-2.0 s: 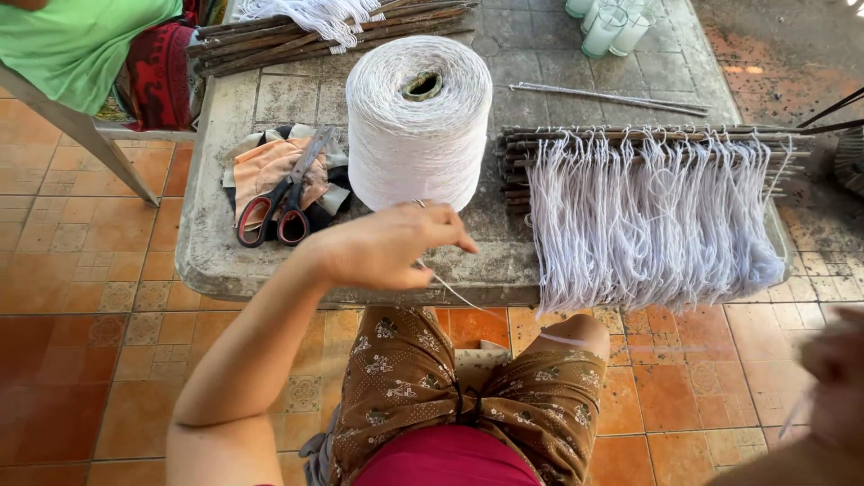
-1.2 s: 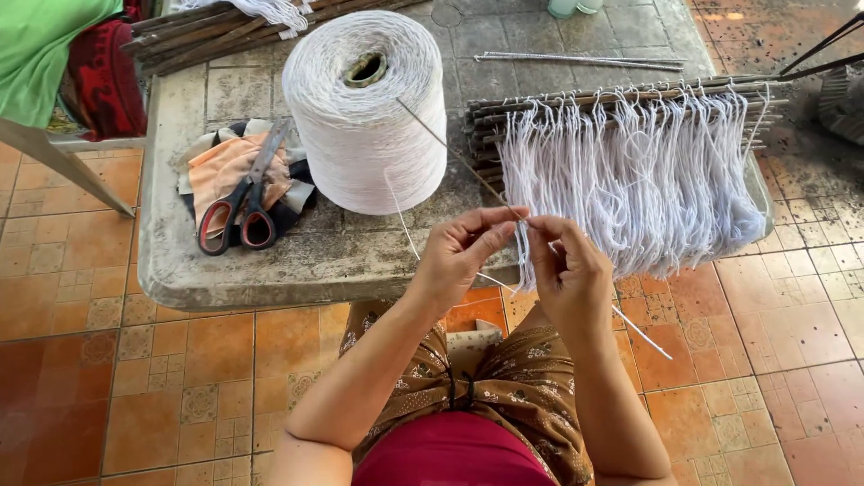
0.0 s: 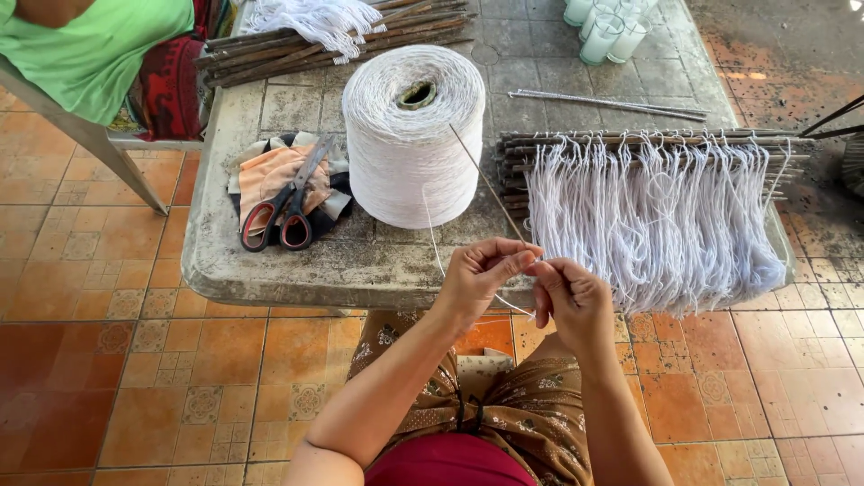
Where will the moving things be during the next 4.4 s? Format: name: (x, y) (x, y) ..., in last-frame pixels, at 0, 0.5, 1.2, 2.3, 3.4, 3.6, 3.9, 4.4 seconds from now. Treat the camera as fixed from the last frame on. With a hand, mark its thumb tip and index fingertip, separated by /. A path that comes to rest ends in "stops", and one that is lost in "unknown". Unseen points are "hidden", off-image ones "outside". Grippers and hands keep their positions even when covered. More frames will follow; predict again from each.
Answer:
thin stick partly wrapped in white thread: (535, 258) (528, 256) (526, 265) (533, 269) (532, 267) (536, 267) (529, 268) (557, 275)
left hand: (536, 256)/(535, 249) (529, 253)/(529, 248) (525, 249)/(523, 244) (522, 251)/(517, 247) (523, 247)/(523, 243) (520, 251)/(522, 244) (519, 249)/(512, 248) (533, 254)/(524, 256)
right hand: (539, 267)/(525, 278) (536, 270)/(534, 283) (522, 278)/(520, 283) (523, 262)/(518, 268) (532, 260)/(519, 267) (531, 260)/(518, 267) (518, 264)/(524, 251) (538, 261)/(537, 264)

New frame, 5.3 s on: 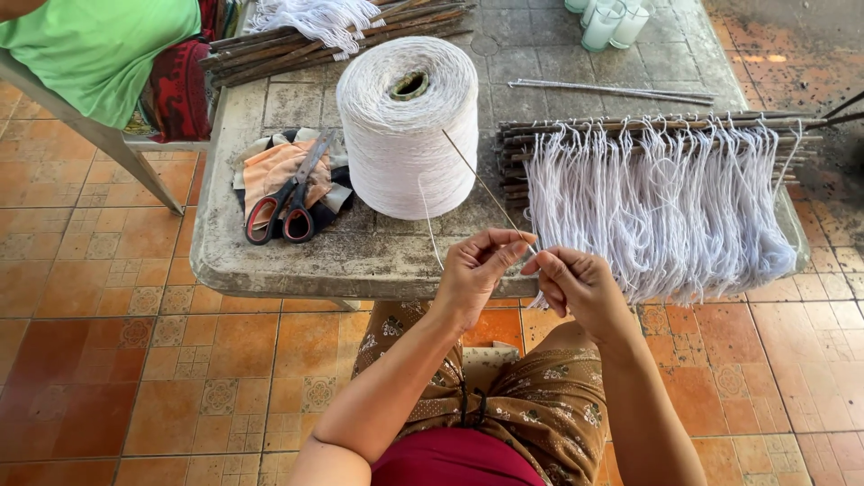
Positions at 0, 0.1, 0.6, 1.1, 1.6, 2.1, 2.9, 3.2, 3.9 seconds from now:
thin stick partly wrapped in white thread: (539, 257) (536, 254) (527, 241) (533, 261) (536, 256) (550, 275) stops
left hand: (529, 240)/(529, 234) (527, 236)/(523, 234) (515, 232)/(514, 227) (511, 237)/(510, 237) (514, 238)/(506, 241) (552, 251)/(536, 258) (538, 252)/(536, 255) (544, 254)/(545, 246) (535, 254)/(529, 250)
right hand: (544, 253)/(530, 269) (533, 257)/(525, 257) (529, 239)/(520, 254) (521, 248)/(521, 245) (522, 256)/(520, 251) (536, 267)/(537, 271) (554, 267)/(546, 278) (556, 268)/(539, 278) (547, 265)/(535, 268)

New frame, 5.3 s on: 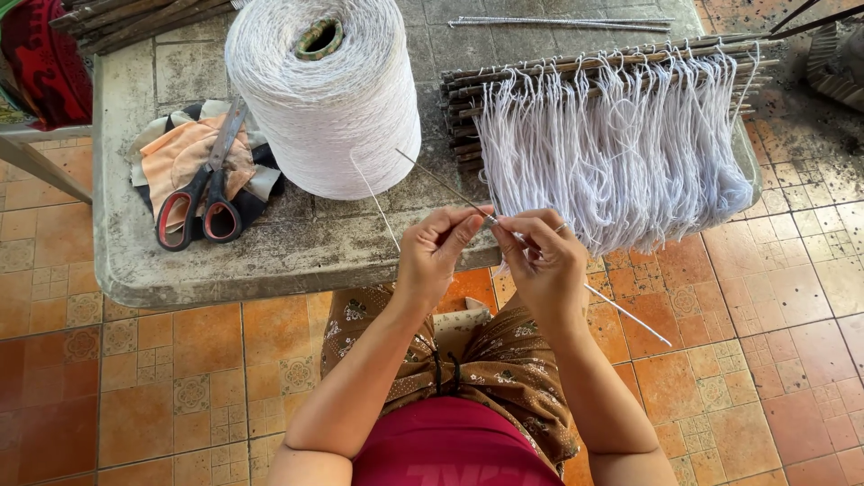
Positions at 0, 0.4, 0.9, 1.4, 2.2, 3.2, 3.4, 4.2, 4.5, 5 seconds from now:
thin stick partly wrapped in white thread: (532, 247) (525, 247) (509, 247) (505, 254) (522, 262) (534, 246) (535, 248) (532, 243) stops
left hand: (481, 218)/(488, 212) (480, 219)/(484, 216) (494, 225)/(488, 224) (495, 227)/(487, 225) (484, 225)/(492, 209) (493, 221)/(491, 218) (496, 227)/(498, 218) (501, 229)/(503, 217) (502, 226)/(504, 215) (503, 221)/(502, 210)
right hand: (499, 227)/(500, 228) (496, 230)/(493, 235) (493, 240)/(485, 247) (503, 239)/(486, 253) (506, 235)/(492, 251) (510, 237)/(514, 244) (515, 240)/(514, 252) (512, 244)/(510, 247) (513, 241)/(509, 243) (512, 237)/(511, 236)

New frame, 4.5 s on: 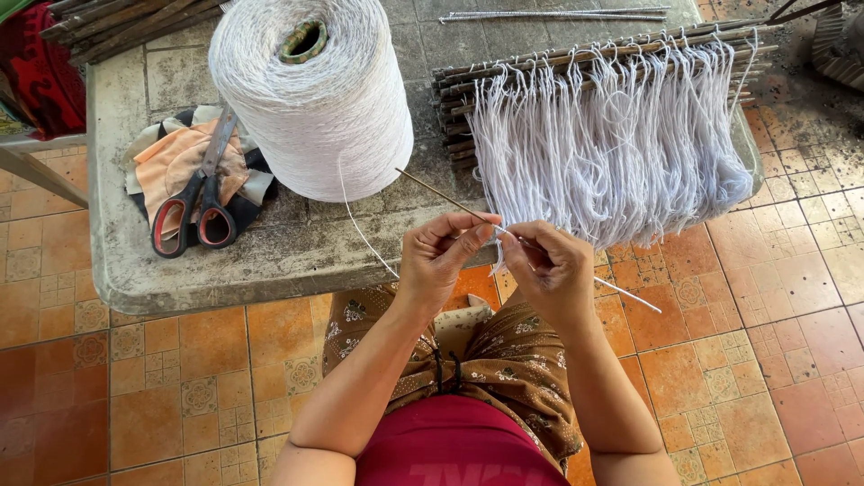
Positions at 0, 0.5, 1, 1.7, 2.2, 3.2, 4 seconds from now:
thin stick partly wrapped in white thread: (527, 240) (523, 239) (523, 247) (506, 248) (519, 254) stops
left hand: (494, 225)/(495, 214) (494, 220)/(493, 209) (495, 222)/(496, 211) (486, 218)/(479, 219) (483, 224)/(483, 217) (483, 226)/(483, 216) (468, 228)/(469, 220)
right hand: (506, 240)/(503, 242) (506, 236)/(504, 235) (516, 237)/(504, 261) (494, 238)/(495, 231) (508, 233)/(497, 239) (497, 236)/(499, 239) (490, 232)/(481, 244)

